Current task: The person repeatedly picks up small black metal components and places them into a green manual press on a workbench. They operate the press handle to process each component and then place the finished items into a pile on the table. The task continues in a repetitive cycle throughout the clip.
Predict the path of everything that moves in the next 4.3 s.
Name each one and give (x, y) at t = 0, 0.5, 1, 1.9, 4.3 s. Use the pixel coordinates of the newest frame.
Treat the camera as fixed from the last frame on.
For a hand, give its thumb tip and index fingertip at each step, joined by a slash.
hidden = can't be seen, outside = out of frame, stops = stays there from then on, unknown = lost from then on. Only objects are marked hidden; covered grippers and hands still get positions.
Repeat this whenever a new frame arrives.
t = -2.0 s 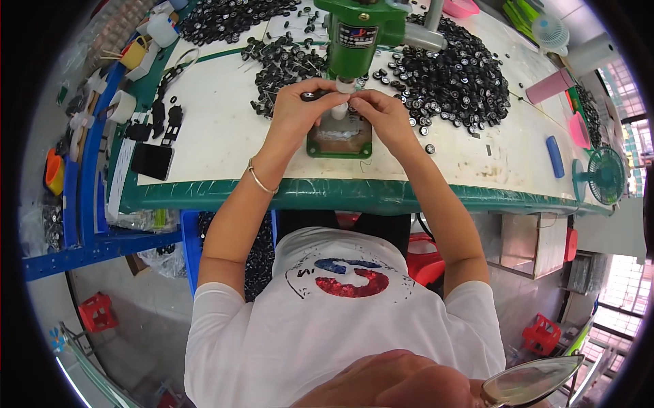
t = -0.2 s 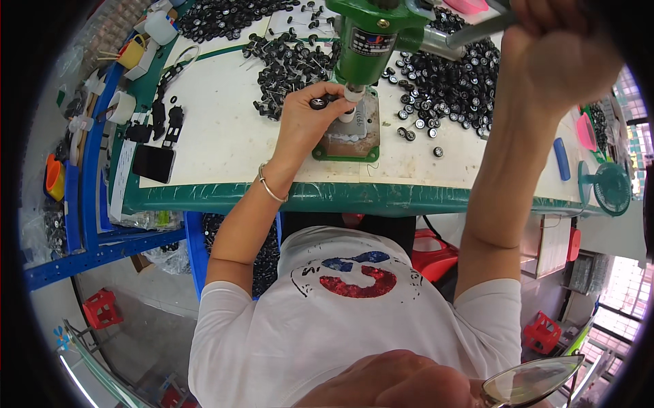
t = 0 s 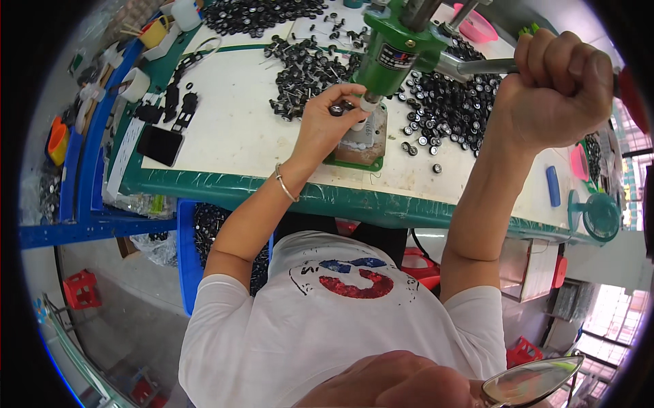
metal press lever handle: (498, 66) (469, 27) (466, 36) (466, 36) (494, 68)
bunch of black wheels on axles: (337, 108) (316, 121) (310, 124) (304, 118) (338, 108)
left hand: (366, 113)/(366, 96) (326, 94)/(330, 87) (319, 129)/(317, 118) (326, 99)/(329, 94) (361, 114)/(360, 105)
right hand: (594, 55)/(574, 89) outside (429, 106)/(430, 100) (416, 140)/(414, 136) (605, 64)/(583, 86)

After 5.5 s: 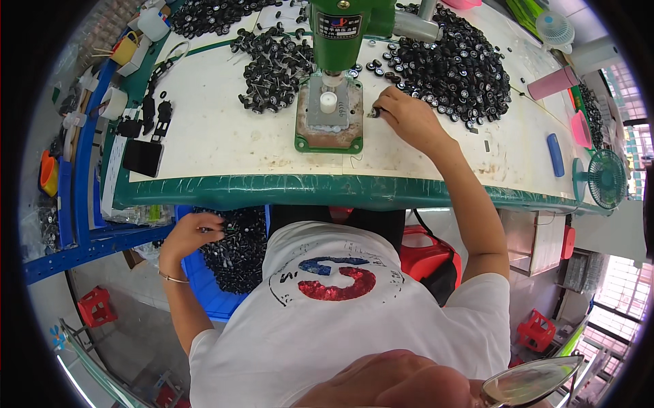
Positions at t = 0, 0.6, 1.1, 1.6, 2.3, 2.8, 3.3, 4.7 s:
metal press lever handle: (427, 9) (427, 9) (427, 9) (427, 9) (427, 9) (427, 9) outside hidden
bunch of black wheels on axles: (376, 111) (368, 111) (312, 107) (291, 102) (316, 84) (330, 92) (330, 96) (330, 98)
left hand: (219, 239)/(220, 220) (372, 123)/(370, 114) (318, 119)/(317, 106) (294, 110)/(298, 102) (318, 93)/(319, 84) (338, 93)/(339, 85) (338, 89)/(339, 82) (330, 97)/(330, 88)
right hand: (387, 113)/(382, 107) (377, 118)/(376, 106) (343, 96)/(341, 85) (336, 102)/(336, 87) (330, 104)/(329, 89) (393, 78)/(390, 62) unknown

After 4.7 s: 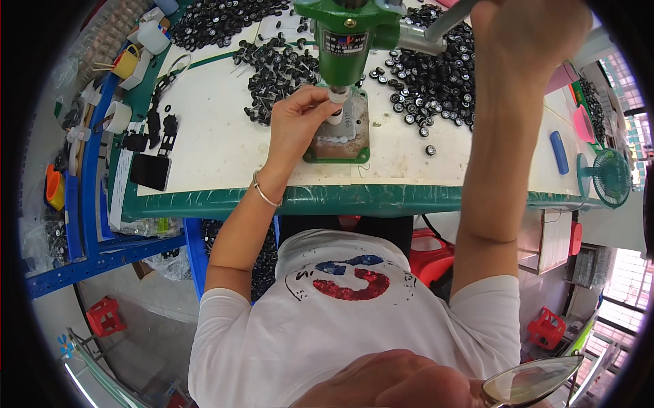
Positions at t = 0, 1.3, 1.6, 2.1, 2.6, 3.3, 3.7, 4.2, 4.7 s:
metal press lever handle: hidden outside outside outside outside outside (437, 4) (455, 24) (449, 9)
bunch of black wheels on axles: (335, 109) (281, 109) (261, 105) (285, 106) (310, 108) (314, 101) (312, 105) (311, 107) (317, 107)
left hand: (335, 107)/(335, 99) (289, 114)/(284, 103) (282, 104)/(272, 96) (301, 107)/(301, 97) (338, 107)/(336, 104) (344, 99)/(342, 92) (342, 101)/(342, 93) (340, 105)/(339, 94) (345, 100)/(342, 83)

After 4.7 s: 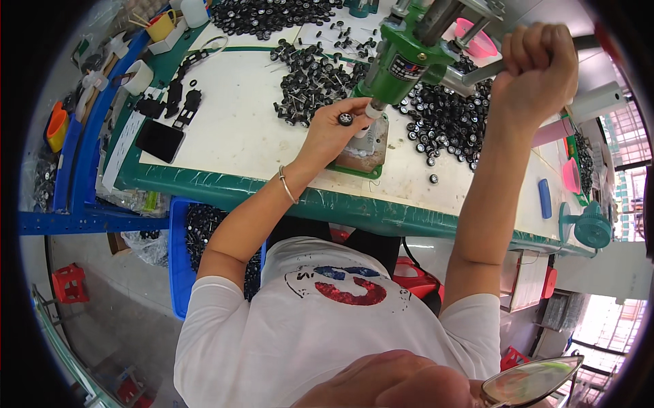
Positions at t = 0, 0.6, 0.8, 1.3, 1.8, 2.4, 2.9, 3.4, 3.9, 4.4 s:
metal press lever handle: (494, 68) (479, 47) (479, 47) (479, 47) (479, 47) (479, 47) (479, 47) (478, 58) (483, 63) (498, 82)
bunch of black wheels on axles: (345, 119) (290, 122) (306, 124) (287, 107) (310, 111) (338, 118) (348, 110) (347, 112) (343, 113) (341, 115)
small black wheel: hidden hidden hidden (386, 114) (366, 122) (363, 126) stops
left hand: (373, 119)/(372, 103) (309, 124)/(309, 112) (313, 129)/(313, 116) (308, 106)/(305, 104) (328, 115)/(328, 107) (355, 124)/(354, 119) (373, 119)/(369, 116) (370, 120)/(369, 113) stops
right hand: (556, 25)/(543, 49) (440, 64)/(432, 57) (394, 102)/(386, 88) (388, 110)/(383, 103) (372, 129)/(371, 117) (380, 121)/(377, 108) (494, 27)/(474, 22) outside outside/(525, 7) (586, 94)/(558, 98)

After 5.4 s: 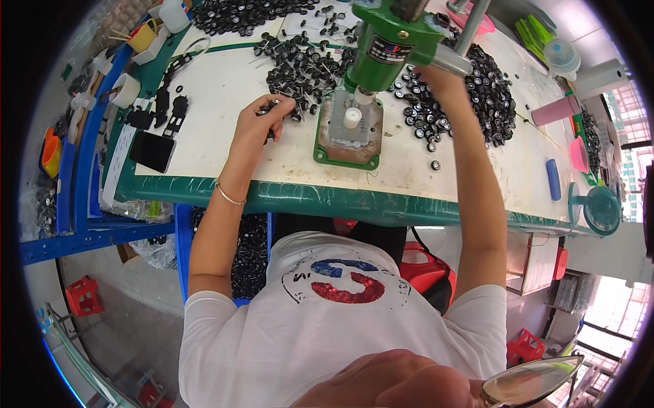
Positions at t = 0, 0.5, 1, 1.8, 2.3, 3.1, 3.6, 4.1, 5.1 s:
metal press lever handle: (470, 28) (470, 28) (470, 28) (470, 28) (471, 22) (480, 44) (490, 54) (465, 27) (468, 25)
bunch of black wheels on axles: (269, 112) (305, 109) (286, 105) (335, 109) (336, 107) (334, 106) (333, 108) (280, 102) (306, 111)
left hand: (291, 105)/(291, 103) (306, 115)/(310, 104) (296, 98)/(298, 91) (358, 116)/(357, 106) (360, 112)/(357, 99) (356, 111)/(354, 99) (356, 112)/(355, 94) (292, 88)/(289, 78) (307, 119)/(310, 107)
right hand: (414, 58)/(409, 52) (390, 92)/(385, 86) (363, 118)/(361, 103) (428, 80)/(423, 67) outside unknown

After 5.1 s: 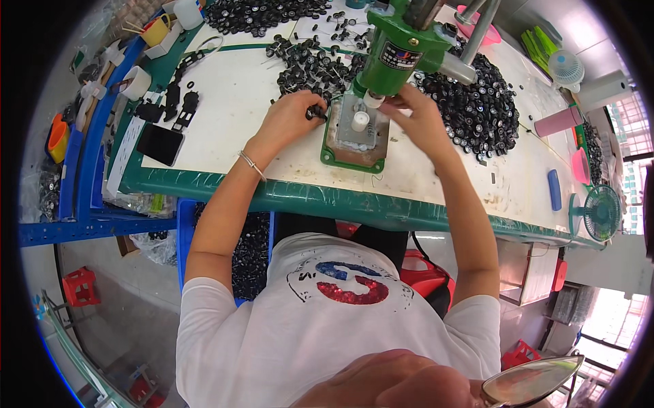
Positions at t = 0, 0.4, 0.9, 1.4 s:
bunch of black wheels on axles: (316, 112) (301, 100) (215, 237) hidden
small black wheel: hidden (366, 118) (383, 129) (397, 140)
left hand: (317, 120)/(320, 109) (318, 103)/(319, 91) (228, 244)/(226, 233) (294, 239)/(309, 214)
right hand: (382, 108)/(383, 96) (361, 126)/(360, 113) (383, 105)/(382, 101) (410, 153)/(408, 150)

